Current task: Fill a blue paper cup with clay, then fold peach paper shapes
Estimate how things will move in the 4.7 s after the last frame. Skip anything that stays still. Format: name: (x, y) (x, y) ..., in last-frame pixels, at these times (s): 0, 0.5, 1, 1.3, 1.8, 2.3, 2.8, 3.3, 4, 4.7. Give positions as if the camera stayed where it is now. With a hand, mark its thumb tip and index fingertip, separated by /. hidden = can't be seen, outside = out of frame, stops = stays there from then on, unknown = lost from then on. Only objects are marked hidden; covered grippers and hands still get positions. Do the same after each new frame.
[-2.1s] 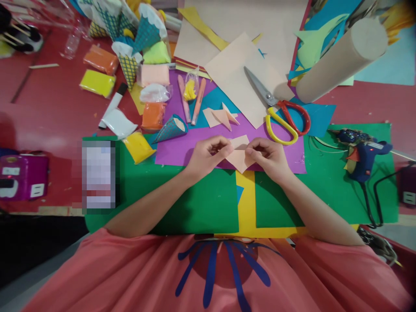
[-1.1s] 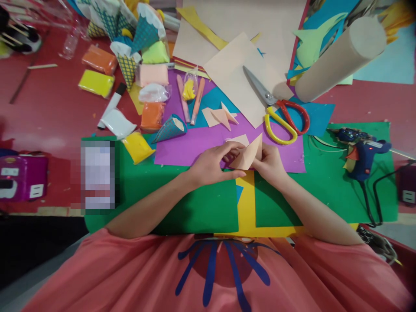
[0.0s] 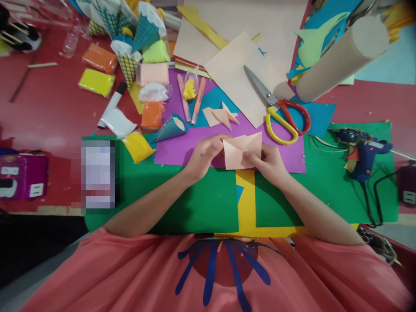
peach paper square being folded: (241, 152) (230, 146) (232, 150) (234, 152) (238, 148) (239, 149) (238, 153) (238, 153) (237, 151) (236, 149)
left hand: (228, 140)/(232, 148) (226, 136)/(221, 147) (225, 139)/(224, 148) (229, 142)/(224, 153) (231, 145)/(233, 145) (239, 152)/(236, 142) (238, 151)/(236, 144) (238, 151)/(237, 144) (233, 146)/(236, 141) (233, 145)/(234, 139)
right hand: (239, 154)/(249, 160) (245, 154)/(234, 146) (239, 163)/(228, 156) (239, 164)/(232, 158) (242, 150)/(245, 157) (239, 155)/(252, 141) (242, 151)/(248, 152) (241, 150)/(250, 153) (244, 147)/(250, 150) (246, 144)/(251, 149)

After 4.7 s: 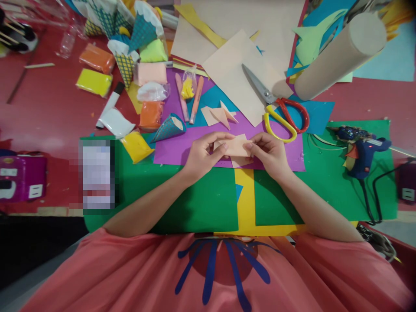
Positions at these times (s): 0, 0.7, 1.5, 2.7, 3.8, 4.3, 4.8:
left hand: (232, 143)/(233, 138) (233, 146)/(224, 123) (230, 144)/(233, 139) (239, 154)/(232, 144) (240, 148)/(224, 151) (235, 143)/(222, 147) (236, 141)/(225, 149)
right hand: (245, 143)/(250, 147) (246, 143)/(251, 148) (245, 143)/(251, 149) (239, 155)/(247, 161) (239, 152)/(248, 157) (237, 154)/(246, 158) (236, 156)/(245, 160)

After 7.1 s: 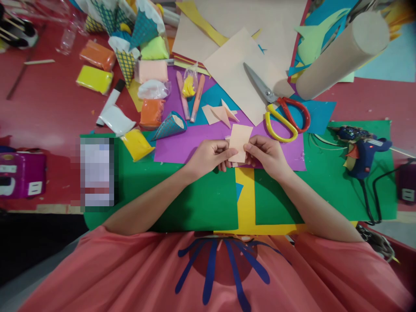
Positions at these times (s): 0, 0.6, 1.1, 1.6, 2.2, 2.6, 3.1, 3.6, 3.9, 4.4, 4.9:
peach paper square being folded: (240, 144) (239, 145) (241, 143) (239, 140) (231, 152) (232, 162) (246, 152) (249, 154) (245, 137) (248, 139) (247, 150)
left hand: (247, 151)/(228, 160) (244, 146)/(230, 157) (247, 153)/(228, 165) (245, 149)/(225, 165) (226, 137)/(217, 153) (232, 148)/(223, 156) (232, 156)/(227, 162) (239, 154)/(227, 163) (235, 139)/(223, 152) (238, 142)/(225, 155) (246, 161)/(239, 168)
right hand: (243, 145)/(248, 152) (243, 146)/(248, 153) (244, 144)/(249, 151) (240, 149)/(243, 155) (230, 168)/(238, 174) (231, 167)/(232, 163) (256, 135)/(257, 141) (259, 132)/(258, 142) (257, 136)/(251, 140) (266, 131)/(250, 145) (241, 152)/(244, 154)

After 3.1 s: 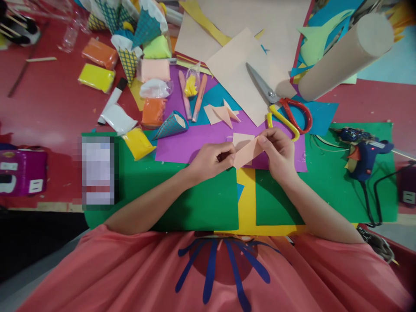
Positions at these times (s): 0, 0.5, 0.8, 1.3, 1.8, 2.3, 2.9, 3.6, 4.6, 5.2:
peach paper square being folded: (248, 153) (251, 155) (248, 137) (250, 140) (249, 151) (248, 150) (243, 146) (235, 141) (241, 137) (240, 139)
left hand: (233, 157)/(229, 162) (241, 154)/(228, 163) (237, 139)/(224, 152) (241, 142)/(227, 155) (248, 162)/(240, 168) (252, 170)/(237, 155) (241, 148)/(238, 146) (233, 139)/(233, 129) (236, 151)/(230, 148) (237, 152)/(228, 141)
right hand: (258, 136)/(259, 142) (261, 133)/(260, 143) (259, 136)/(253, 140) (268, 131)/(252, 146) (243, 153)/(246, 154) (243, 152)/(256, 160) (243, 147)/(245, 146) (252, 145)/(245, 133) (248, 150)/(243, 149) (246, 149)/(245, 151)

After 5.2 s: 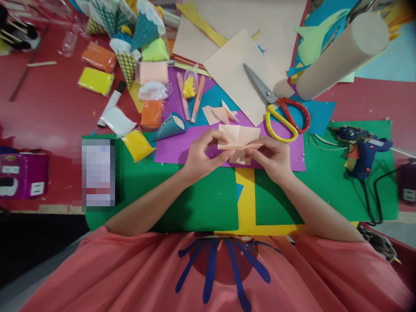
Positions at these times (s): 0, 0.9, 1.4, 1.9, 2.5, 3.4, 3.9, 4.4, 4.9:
peach paper square being folded: (239, 140) (237, 151) (238, 151) (237, 153) (236, 153) (239, 146) (238, 147) (237, 153) (238, 156)
left hand: (235, 152)/(226, 141) (238, 153)/(235, 142) (240, 153)/(234, 143) (239, 151)/(234, 144) (240, 153)/(237, 144) (229, 143)/(233, 137) (230, 142)/(232, 137) (236, 149)/(239, 145) (239, 147)/(237, 148)

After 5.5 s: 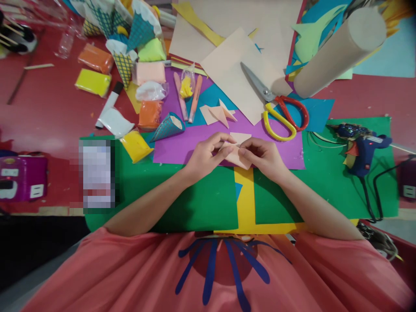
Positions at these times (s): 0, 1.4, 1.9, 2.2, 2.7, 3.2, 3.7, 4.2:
left hand: (235, 146)/(234, 144) (239, 148)/(226, 152) (237, 145)/(224, 150) (237, 141)/(223, 149) (231, 137)/(222, 147) (228, 135)/(222, 143) (238, 143)/(228, 153) (239, 146)/(229, 155)
right hand: (238, 150)/(239, 154) (240, 148)/(249, 152) (239, 150)/(247, 154) (238, 153)/(247, 156) (236, 155)/(246, 157) (237, 154)/(246, 157) (232, 162)/(242, 164) (239, 150)/(247, 155)

